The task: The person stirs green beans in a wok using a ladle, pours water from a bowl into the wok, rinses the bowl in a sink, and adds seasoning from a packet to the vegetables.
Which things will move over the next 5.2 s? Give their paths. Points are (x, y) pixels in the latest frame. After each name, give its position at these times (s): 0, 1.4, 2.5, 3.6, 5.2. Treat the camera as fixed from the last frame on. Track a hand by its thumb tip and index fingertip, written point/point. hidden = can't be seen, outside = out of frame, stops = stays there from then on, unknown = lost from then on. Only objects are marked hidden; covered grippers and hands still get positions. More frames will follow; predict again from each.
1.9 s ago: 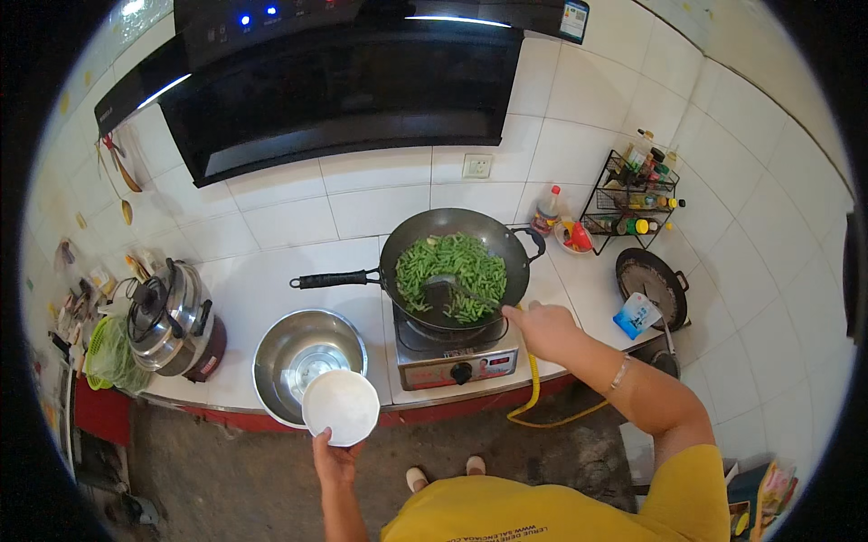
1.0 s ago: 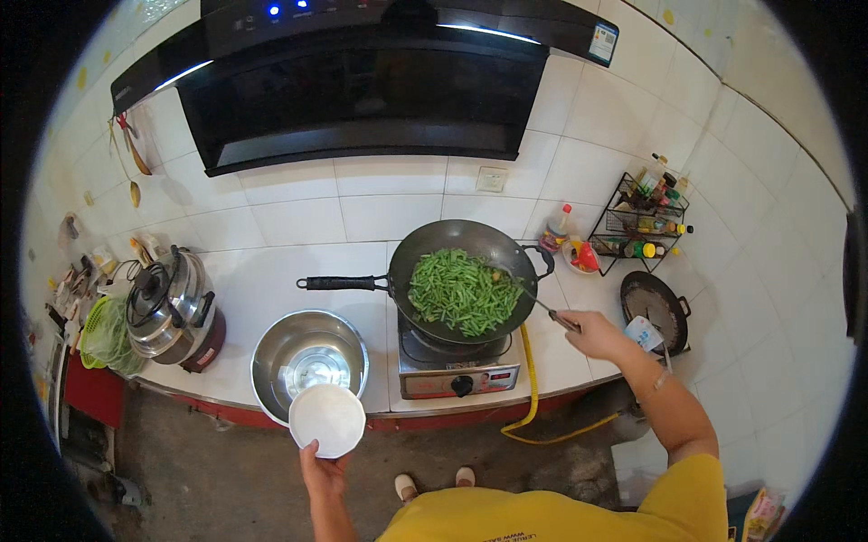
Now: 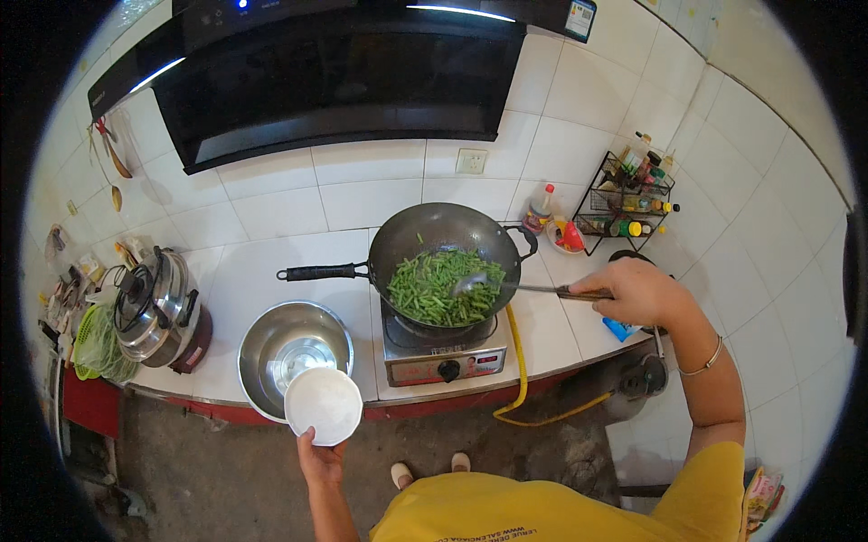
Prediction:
metal ladle: (522, 287) (490, 300) (495, 288) (483, 296) (493, 289)
right hand: (599, 304)/(572, 291) (538, 327)/(522, 309) (536, 331)/(526, 310) (522, 335)/(512, 314) (537, 329)/(524, 311)

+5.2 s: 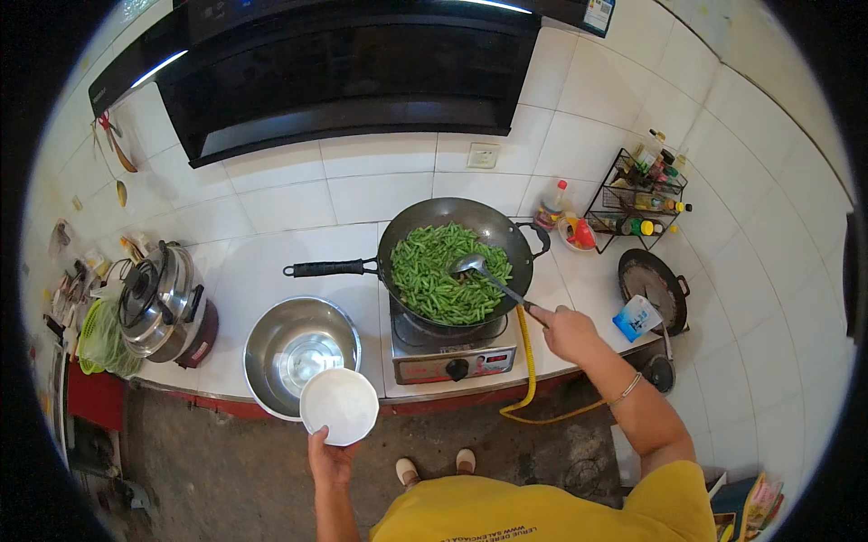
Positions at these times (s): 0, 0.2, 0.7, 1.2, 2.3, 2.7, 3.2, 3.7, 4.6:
white bowl: (339, 406) (341, 405) (334, 413) (329, 422) (335, 403) (329, 403) (325, 424) (330, 407) (318, 417)
metal ladle: (503, 287) (502, 277) (506, 283) (483, 267) (534, 260) (512, 283) (452, 262) (497, 324) (512, 263)
left hand: (322, 428)/(324, 413) (323, 427)/(327, 410) (319, 435)/(321, 419) (314, 445)/(318, 430) (316, 425)/(322, 409) (312, 425)/(317, 409) (312, 446)/(315, 431) (315, 431)/(318, 414) (304, 441)/(308, 426)
right hand: (547, 328)/(535, 311) (541, 307)/(531, 289) (538, 313)/(529, 299) (504, 291)/(496, 273) (572, 306)/(562, 288) (550, 318)/(541, 304) (497, 296)/(481, 278) (563, 342)/(537, 327) (548, 300)/(536, 283)

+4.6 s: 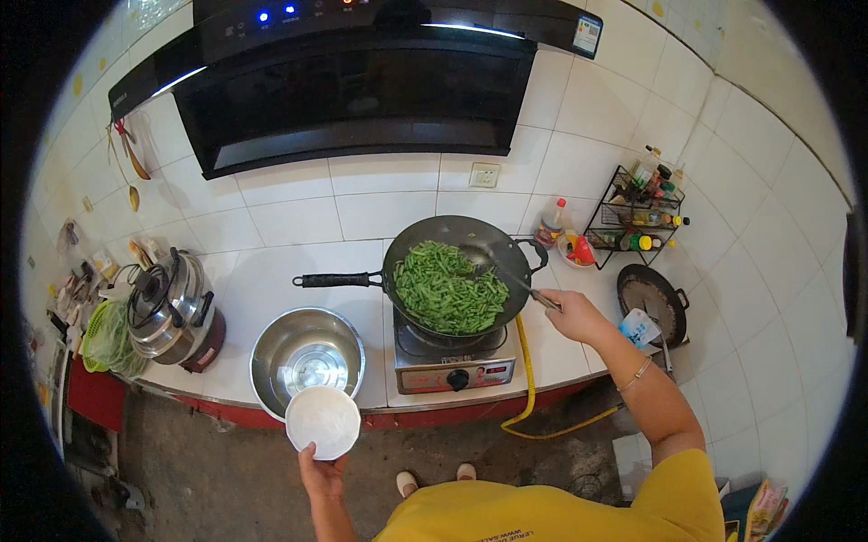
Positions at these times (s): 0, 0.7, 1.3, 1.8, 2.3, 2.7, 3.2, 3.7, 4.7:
white bowl: (323, 423) (339, 410) (354, 405) (333, 410) (332, 384) (358, 330) (386, 295) (422, 266) (410, 255)
metal ladle: (514, 278) (504, 299) (511, 287) (510, 292) (456, 283) (534, 291) (521, 295) (516, 300) (497, 274)
left hand: (308, 445)/(312, 431) (322, 432)/(326, 418) (335, 425)/(338, 410) (317, 432)/(321, 417) (314, 405)/(319, 392) (333, 345)/(342, 338) (370, 303)/(368, 306) (407, 267)/(403, 274) (394, 256)/(393, 265)
right hand: (548, 313)/(537, 297) (567, 318)/(545, 309) (561, 317)/(546, 305) (551, 316)/(541, 304) (512, 314)/(492, 301) (604, 324)/(583, 313) (572, 324)/(555, 313) (555, 324)/(538, 318) (523, 302)/(511, 287)

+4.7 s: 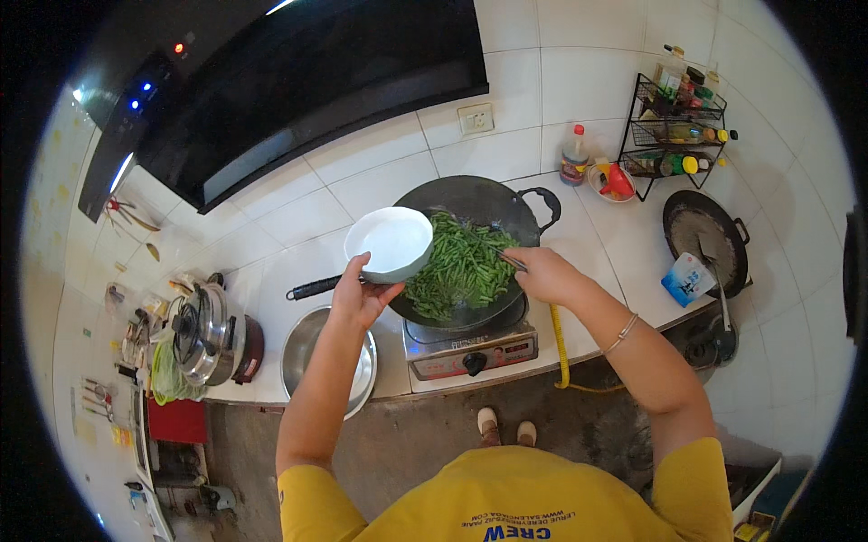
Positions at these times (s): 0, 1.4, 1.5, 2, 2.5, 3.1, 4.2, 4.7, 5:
white bowl: (388, 244) (340, 323) (344, 323) (338, 351) (346, 370) (344, 376) (350, 381) (350, 403) (344, 407)
metal ladle: (488, 245) (508, 263) (510, 234) (447, 297) (487, 313) (496, 275) (472, 307) (506, 271) (512, 246)
left hand: (366, 254)/(376, 257) (322, 345)/(335, 336) (324, 346)/(337, 337) (322, 373)/(334, 362) (330, 394)/(340, 380) (330, 400)/(341, 383) (336, 407)/(345, 390) (337, 426)/(344, 408) (333, 432)/(339, 415)
right hand: (524, 274)/(509, 256) (564, 293)/(548, 272) (558, 276)/(544, 257) (526, 320)/(500, 305) (561, 345)/(537, 329) (549, 314)/(533, 298) (543, 341)/(524, 322) (538, 304)/(530, 282) (553, 294)/(544, 271)

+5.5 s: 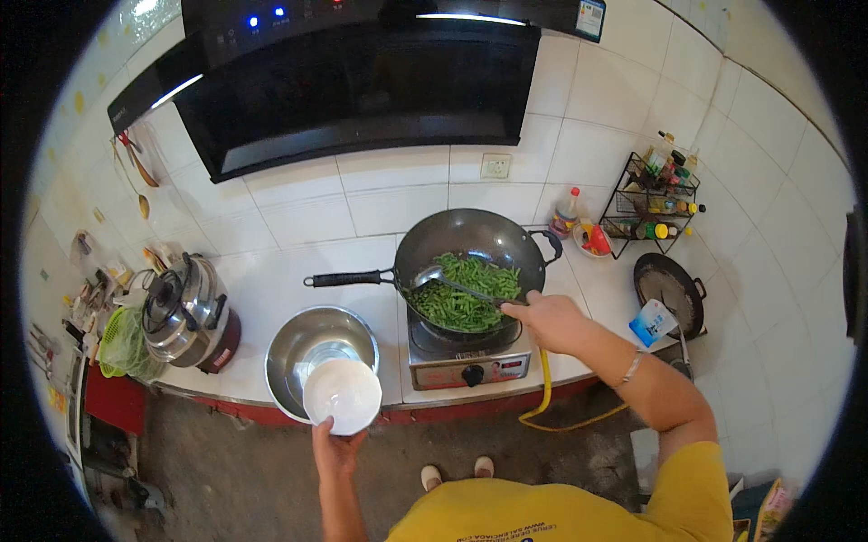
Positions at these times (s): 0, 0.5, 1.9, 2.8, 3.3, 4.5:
white bowl: (342, 396) (364, 380) (356, 392) (361, 395) (359, 392) (358, 388)
metal ladle: (465, 290) (536, 323) (472, 286) (543, 262) (530, 264) (522, 282)
left hand: (326, 418)/(330, 403) (346, 402)/(348, 388) (339, 413)/(345, 401) (344, 415)/(346, 401) (343, 416)/(346, 401) (341, 409)/(349, 395)
right hand: (534, 322)/(512, 308) (603, 339)/(579, 330) (538, 324)/(516, 307) (575, 310)/(565, 288) (551, 297)/(543, 277) (571, 314)/(558, 295)

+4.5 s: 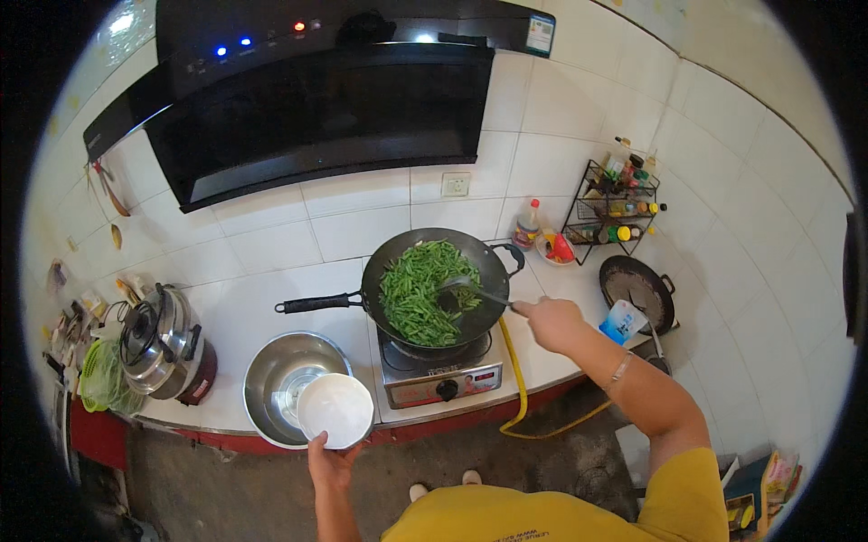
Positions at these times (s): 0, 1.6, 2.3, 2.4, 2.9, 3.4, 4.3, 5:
metal ladle: (486, 295) (480, 327) (490, 290) (492, 276) (466, 316) (489, 313) (495, 287) (433, 305)
right hand: (536, 322)/(522, 305) (540, 346)/(521, 334) (529, 321)/(516, 308) (513, 309)/(504, 294) (536, 324)/(509, 318) (555, 326)/(534, 323) (519, 319)/(510, 301) (492, 328)/(470, 318)

